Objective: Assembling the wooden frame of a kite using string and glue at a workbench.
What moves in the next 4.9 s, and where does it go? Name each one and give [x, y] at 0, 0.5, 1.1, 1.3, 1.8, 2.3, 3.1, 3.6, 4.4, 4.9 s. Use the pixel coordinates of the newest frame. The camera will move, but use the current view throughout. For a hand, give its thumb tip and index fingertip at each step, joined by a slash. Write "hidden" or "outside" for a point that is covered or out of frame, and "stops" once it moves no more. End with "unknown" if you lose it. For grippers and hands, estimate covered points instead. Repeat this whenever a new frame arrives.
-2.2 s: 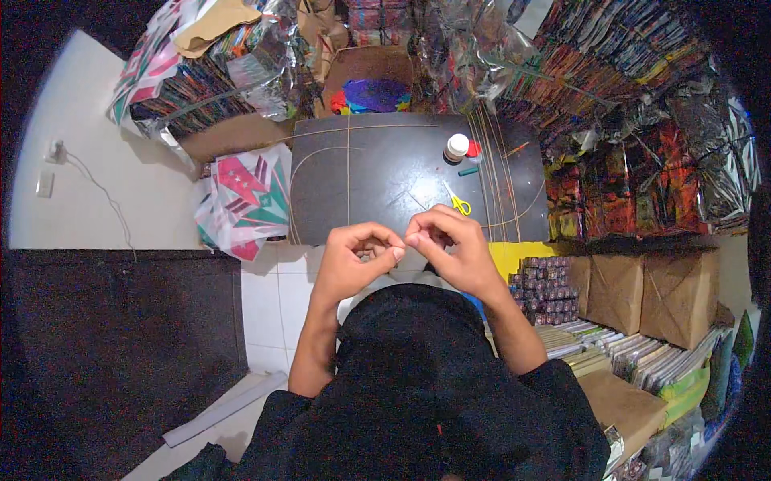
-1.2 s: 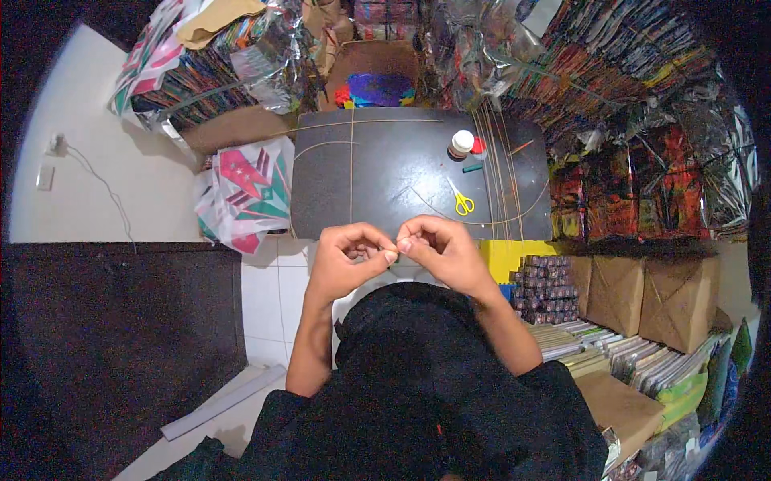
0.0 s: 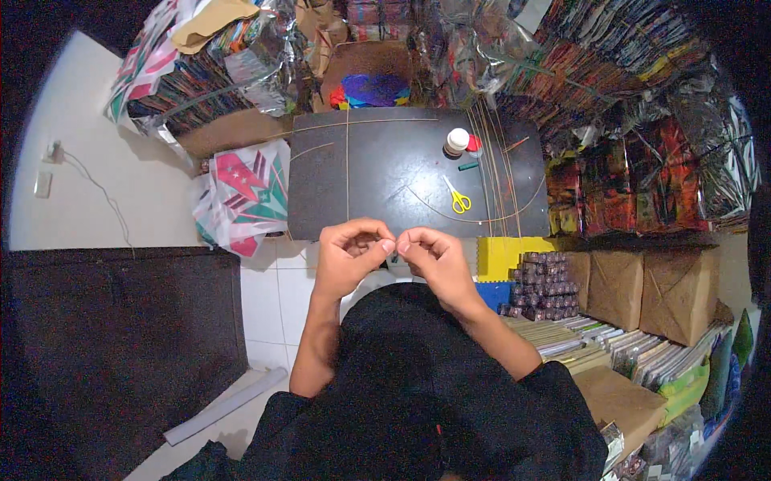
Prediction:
crossed bamboo kite frame with string: [287, 243] [284, 247] [279, 265] [279, 265] [276, 258] [277, 258] [278, 252] [274, 253] stops
left hand: [389, 244]/[388, 236] [394, 242]/[392, 235] [399, 253]/[401, 239] [401, 255]/[402, 241] [403, 259]/[403, 250] [399, 253]/[401, 243] [400, 247]/[402, 240] [407, 249]/[408, 239] [405, 254]/[408, 243] [404, 258]/[409, 247]
right hand: [400, 245]/[395, 247] [402, 240]/[398, 242] [406, 245]/[406, 252] [407, 248]/[408, 256] [410, 251]/[410, 260] [412, 252]/[411, 258] [411, 246]/[407, 249] [416, 237]/[409, 243] [413, 244]/[407, 252] [413, 249]/[409, 256]

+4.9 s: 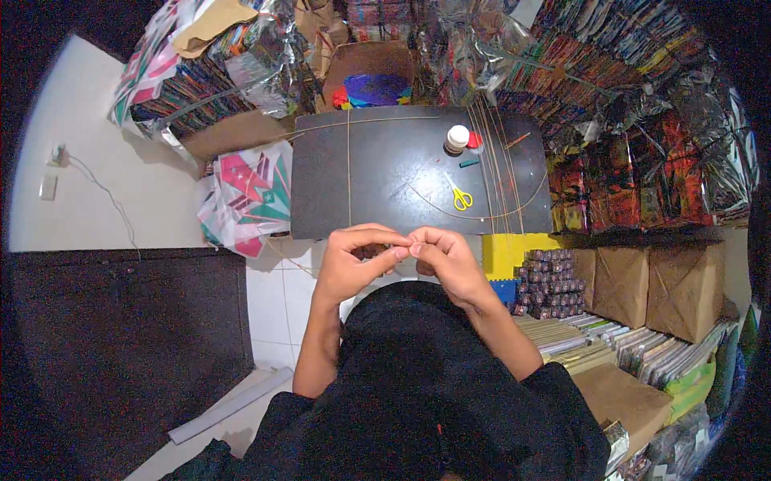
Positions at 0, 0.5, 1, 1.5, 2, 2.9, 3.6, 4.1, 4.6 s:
crossed bamboo kite frame with string: [271, 247] [276, 246] [283, 237] [306, 232] [343, 253] [387, 233] [429, 241] [430, 251] [427, 255]
left hand: [402, 253]/[407, 242] [401, 249]/[403, 241] [410, 244]/[414, 219] [422, 244]/[428, 216] [304, 225]/[292, 220] [320, 219]/[319, 216] [359, 230]/[342, 218] [360, 235]/[315, 216] [361, 230]/[316, 195]
right hand: [411, 244]/[407, 252] [415, 246]/[412, 252] [424, 241]/[420, 232] [437, 226]/[434, 221] [487, 205]/[483, 200] [532, 209]/[529, 200] [516, 219]/[536, 207] [509, 219]/[538, 208] [490, 229]/[527, 190]

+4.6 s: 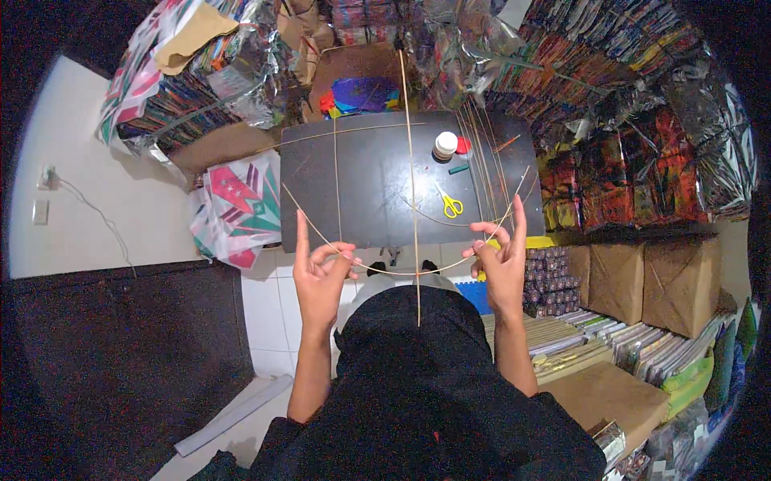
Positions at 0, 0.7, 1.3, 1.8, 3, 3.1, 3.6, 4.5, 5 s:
left hand: [350, 250]/[302, 215] [346, 249]/[311, 197] [341, 252]/[315, 192] [338, 250]/[312, 191] [347, 258]/[289, 235] [350, 258]/[289, 237] [366, 261]/[301, 221] [362, 259]/[313, 195] [360, 259]/[317, 188]
right hand: [479, 243]/[517, 200] [478, 243]/[505, 187] [473, 238]/[489, 179] [468, 233]/[483, 175] [468, 239]/[510, 207] [467, 239]/[507, 210] [454, 245]/[500, 194] [446, 244]/[467, 179] [444, 246]/[459, 179]

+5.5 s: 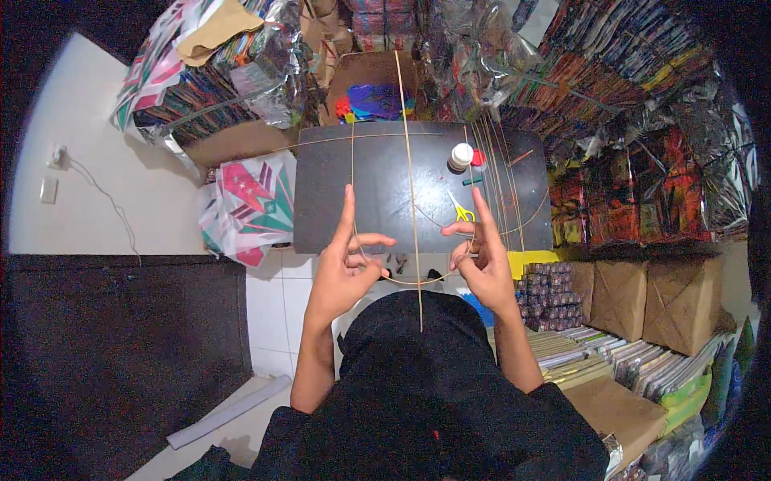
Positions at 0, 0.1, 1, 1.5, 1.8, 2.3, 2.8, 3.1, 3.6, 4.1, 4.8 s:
left hand: [378, 264]/[345, 189] [378, 264]/[345, 190] [374, 258]/[313, 214] [371, 261]/[310, 240] [382, 267]/[317, 238] [382, 267]/[325, 226] [367, 260]/[334, 213] [365, 259]/[335, 211] [365, 255]/[324, 214] [356, 262]/[306, 242] [311, 245]/[289, 215]

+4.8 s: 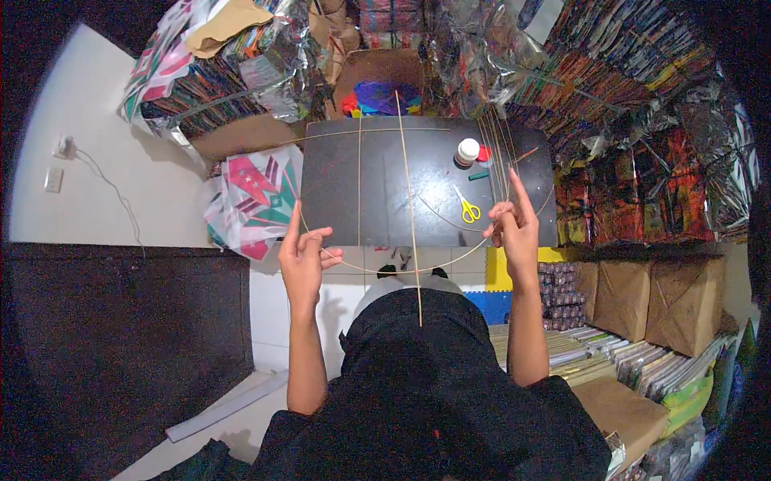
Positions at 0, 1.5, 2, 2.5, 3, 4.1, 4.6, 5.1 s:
left hand: [317, 235]/[296, 205] [318, 235]/[318, 194] [323, 236]/[323, 196] [315, 238]/[283, 217] [305, 230]/[280, 213] [306, 228]/[297, 197] [310, 228]/[305, 198] [313, 231]/[315, 201]
right hand: [501, 212]/[512, 174] [489, 217]/[476, 170] [488, 217]/[475, 172] [504, 212]/[525, 182] [505, 210]/[528, 180] [505, 200]/[508, 166] [500, 203]/[494, 168] [498, 207]/[485, 171]

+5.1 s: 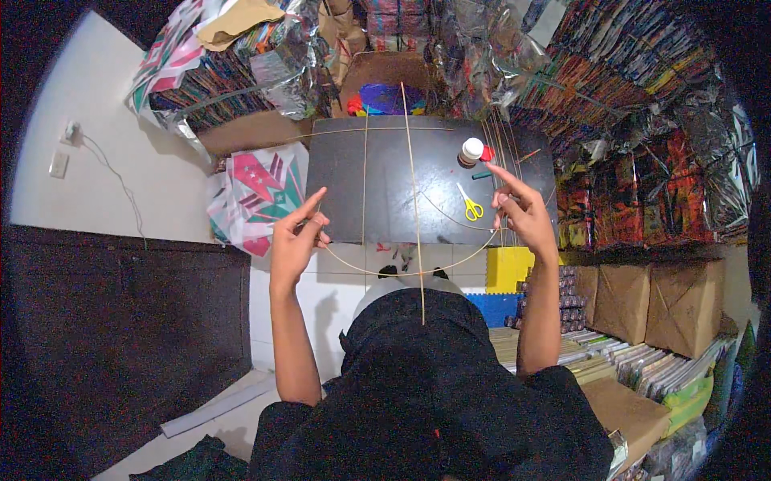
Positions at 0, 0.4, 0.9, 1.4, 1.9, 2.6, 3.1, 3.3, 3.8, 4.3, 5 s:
crossed bamboo kite frame with string: [420, 273] [420, 276] [422, 278] [421, 277] [420, 277] [417, 274] [419, 272] [424, 262] [431, 257] [428, 261] [423, 265]
left hand: [319, 221]/[322, 191] [319, 223]/[324, 193] [320, 223]/[326, 192] [318, 217]/[321, 188] [317, 213]/[324, 188] [316, 215]/[324, 188] [317, 213]/[320, 187] [313, 212]/[300, 193] [336, 227]/[305, 212] [352, 230]/[318, 199] [352, 225]/[336, 175]
right hand: [501, 201]/[489, 166] [501, 205]/[487, 172] [503, 206]/[491, 173] [502, 200]/[498, 166] [499, 197]/[495, 164] [499, 196]/[493, 165] [502, 195]/[497, 164] [510, 191]/[522, 166] [510, 207]/[529, 197] [494, 212]/[515, 186] [481, 205]/[490, 170]

